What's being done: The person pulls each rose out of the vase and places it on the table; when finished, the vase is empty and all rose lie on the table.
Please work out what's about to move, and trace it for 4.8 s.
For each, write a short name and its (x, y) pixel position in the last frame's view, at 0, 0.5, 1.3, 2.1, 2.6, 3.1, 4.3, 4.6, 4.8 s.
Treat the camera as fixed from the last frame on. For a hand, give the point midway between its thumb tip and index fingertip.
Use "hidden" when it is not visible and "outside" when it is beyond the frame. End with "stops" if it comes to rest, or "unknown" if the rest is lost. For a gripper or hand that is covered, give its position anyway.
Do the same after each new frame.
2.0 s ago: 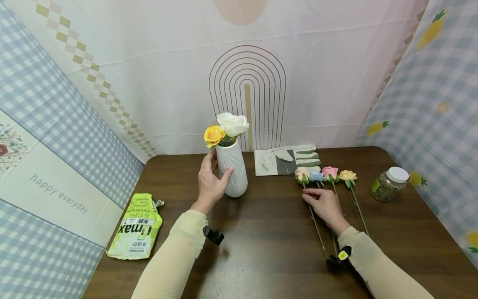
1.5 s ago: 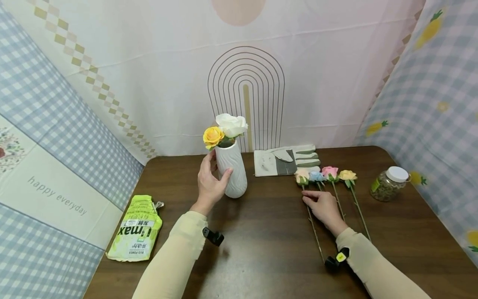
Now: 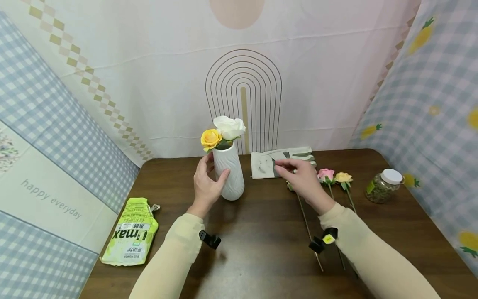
white rose: (229, 128) (229, 128) (233, 120) (245, 111) (246, 114) (255, 116) (278, 106) (304, 102) (339, 102)
right hand: (276, 165) (235, 142) (229, 133) (234, 134) (236, 135) (237, 134) (251, 120) (273, 111) (303, 109)

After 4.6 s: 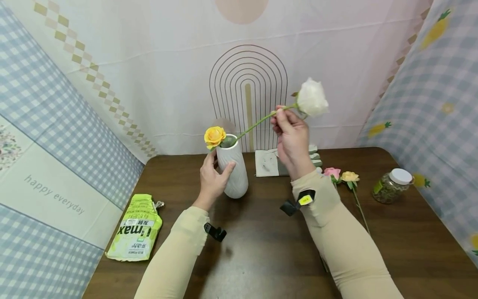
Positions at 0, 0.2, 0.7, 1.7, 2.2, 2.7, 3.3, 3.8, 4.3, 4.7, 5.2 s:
white rose: (311, 99) (347, 100) (347, 136) (278, 181) (285, 179) stops
right hand: (279, 108) (310, 107) (320, 144) (284, 195) (287, 198) (290, 198) (290, 199) (292, 187) (251, 151) (226, 144) (221, 145)

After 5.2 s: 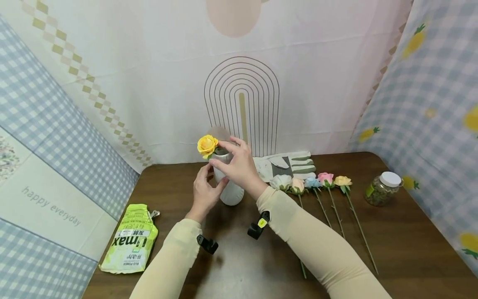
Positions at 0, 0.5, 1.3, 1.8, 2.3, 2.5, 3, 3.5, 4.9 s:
bright yellow rose: (208, 145) (209, 143) (227, 134) (230, 134) (236, 130) (242, 126) (265, 116) (295, 106) (274, 166)
right hand: (217, 151) (217, 143) (226, 147) (230, 147) (233, 142) (237, 138) (251, 129) (277, 117) (279, 177)

